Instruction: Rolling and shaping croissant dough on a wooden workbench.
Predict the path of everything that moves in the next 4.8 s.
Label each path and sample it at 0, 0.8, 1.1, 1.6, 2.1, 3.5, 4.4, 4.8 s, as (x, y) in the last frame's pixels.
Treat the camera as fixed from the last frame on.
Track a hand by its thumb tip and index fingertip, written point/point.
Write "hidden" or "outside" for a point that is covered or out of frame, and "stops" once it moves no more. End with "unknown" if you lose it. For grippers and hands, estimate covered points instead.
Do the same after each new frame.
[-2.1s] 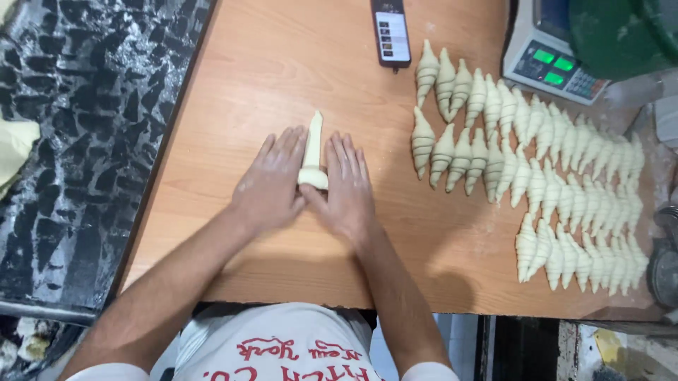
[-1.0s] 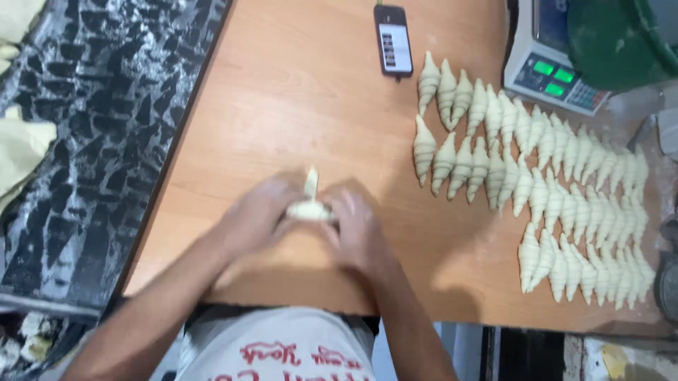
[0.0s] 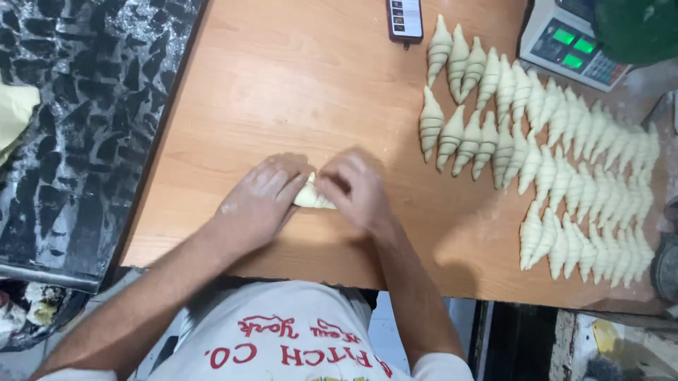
croissant dough piece: (311, 196) (330, 157) (425, 228) (517, 259) stops
croissant dough piece: (17, 106) (17, 106) (17, 106) (17, 106) (17, 106) (307, 176) (357, 191) (341, 209)
left hand: (294, 217)/(303, 186) (322, 175)/(323, 143) (395, 203)/(381, 161) (388, 219)/(367, 158) (319, 215)/(328, 203) (282, 151)/(314, 154) (363, 189)/(366, 184) (368, 188)/(352, 161)
right hand: (314, 194)/(318, 179) (362, 255)/(365, 249) (425, 219)/(404, 208) (438, 209)/(474, 189) (239, 182)/(230, 155) (294, 182)/(294, 163) (416, 187)/(401, 163) (338, 213)/(333, 224)

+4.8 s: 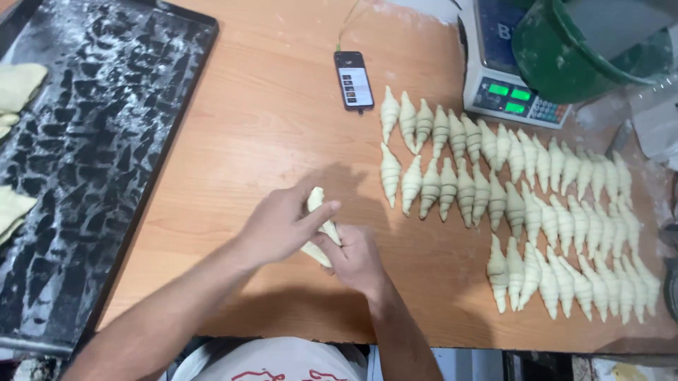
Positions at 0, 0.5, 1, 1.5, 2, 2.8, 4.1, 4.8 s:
croissant dough piece: (320, 230) (277, 206) (294, 214) (243, 297) (294, 161) (285, 184) (281, 226) (282, 196)
left hand: (336, 206)/(325, 184) (242, 134)/(230, 161) (283, 218)/(291, 175) (302, 250)/(288, 219) (288, 161)/(305, 134) (282, 244)/(283, 200) (266, 235)/(279, 215) (278, 213)/(282, 189)
right hand: (316, 233)/(314, 245) (378, 251)/(377, 264) (298, 255)/(318, 212) (376, 231)/(379, 205) (366, 159)/(366, 140) (282, 245)/(301, 205) (291, 239)/(293, 218) (294, 220)/(302, 198)

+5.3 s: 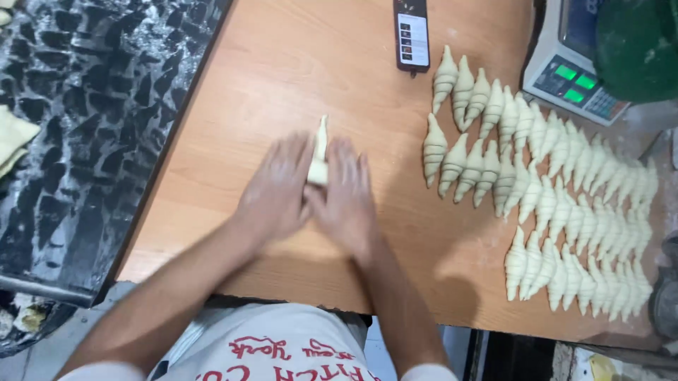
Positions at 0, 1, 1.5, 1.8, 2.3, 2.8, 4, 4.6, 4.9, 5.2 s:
croissant dough piece: (318, 170) (313, 154) (313, 201) (314, 186) (304, 218) (331, 162) (506, 266) stops
croissant dough piece: (15, 133) (15, 133) (15, 133) (15, 133) (15, 133) (15, 133) (15, 133) (15, 133) outside outside
left hand: (313, 197)/(307, 139) (311, 179)/(315, 123) (307, 224)/(316, 174) (313, 209)/(318, 162) (305, 268)/(314, 225) (374, 155)/(357, 102) (303, 151)/(308, 129) (301, 129)/(298, 125) (307, 136)/(301, 134) (308, 138)/(307, 136)
right hand: (305, 191)/(331, 146) (301, 175)/(335, 125) (307, 226)/(328, 180) (314, 210)/(333, 172) (309, 202)/(332, 181) (396, 243)/(393, 228) (221, 165)/(213, 142) outside outside outside/(12, 68)

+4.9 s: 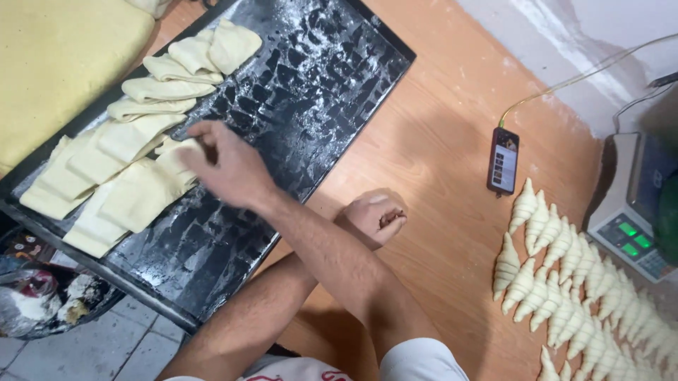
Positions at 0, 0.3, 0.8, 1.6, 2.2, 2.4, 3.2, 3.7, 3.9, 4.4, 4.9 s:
croissant dough piece: (178, 159) (205, 142) (390, 254) (413, 318) (440, 342) (429, 362) (452, 362) outside (557, 379) (405, 260) (397, 257)
left hand: (403, 218)/(398, 215) (402, 220)/(399, 217) (363, 214)/(393, 210) (417, 311)/(418, 304) (476, 339)/(454, 327) (470, 322)/(445, 312) (432, 370)/(456, 331) outside (630, 353)/(659, 338) (373, 288)/(387, 280) (384, 273)/(399, 232)
right hand: (178, 160)/(193, 135) (196, 148)/(221, 117) (418, 260)/(439, 251) (511, 356)/(506, 348) (436, 338)/(423, 331) (435, 352)/(437, 358) (417, 377)/(459, 371) outside (635, 356)/(649, 317) (406, 304)/(407, 296) (379, 272)/(421, 244)

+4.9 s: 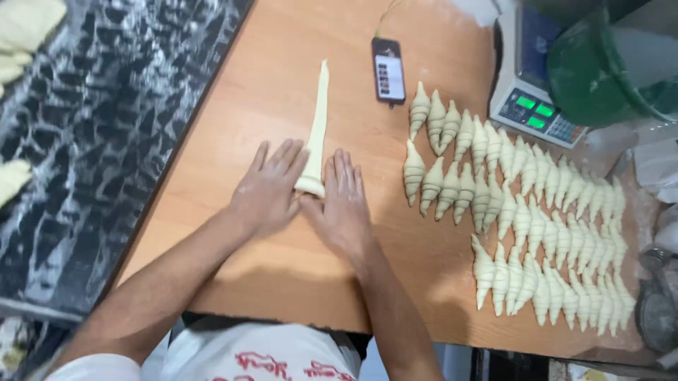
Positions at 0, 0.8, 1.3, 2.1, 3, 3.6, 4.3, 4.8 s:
croissant dough piece: (310, 180) (309, 177) (305, 207) (303, 211) (305, 209) (303, 202) (309, 199) (295, 224)
left hand: (303, 198)/(304, 154) (316, 200)/(302, 150) (283, 235)/(296, 211) (286, 232)/(296, 213) (289, 235)/(293, 204) (293, 216)/(297, 192) (301, 215)/(304, 171) (305, 263)/(310, 231)
right hand: (300, 200)/(333, 161) (294, 201)/(326, 160) (311, 237)/(311, 216) (311, 237)/(310, 215) (307, 242)/(310, 214) (308, 220)/(312, 197) (302, 215)/(316, 180) (297, 201)/(317, 184)

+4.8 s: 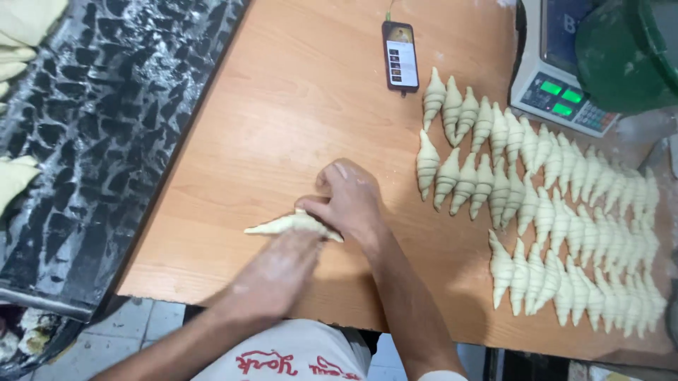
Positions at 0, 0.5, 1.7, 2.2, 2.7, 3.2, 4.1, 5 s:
croissant dough piece: (296, 224) (317, 178) (484, 293) stops
croissant dough piece: hidden hidden hidden outside (89, 164) (300, 197) (331, 205) (328, 265)
left hand: (309, 264)/(313, 231) (365, 143)/(329, 100) (289, 187)/(299, 167) (301, 174)/(301, 169) (235, 132)/(265, 137) (269, 171)/(319, 180) (298, 189)/(319, 187) (346, 219)/(336, 200)
right hand: (299, 199)/(321, 180) (368, 244)/(385, 250) (270, 236)/(274, 197) outside (126, 151)/(120, 116) (276, 230)/(271, 208) (370, 232)/(374, 222) (329, 273)/(325, 277)

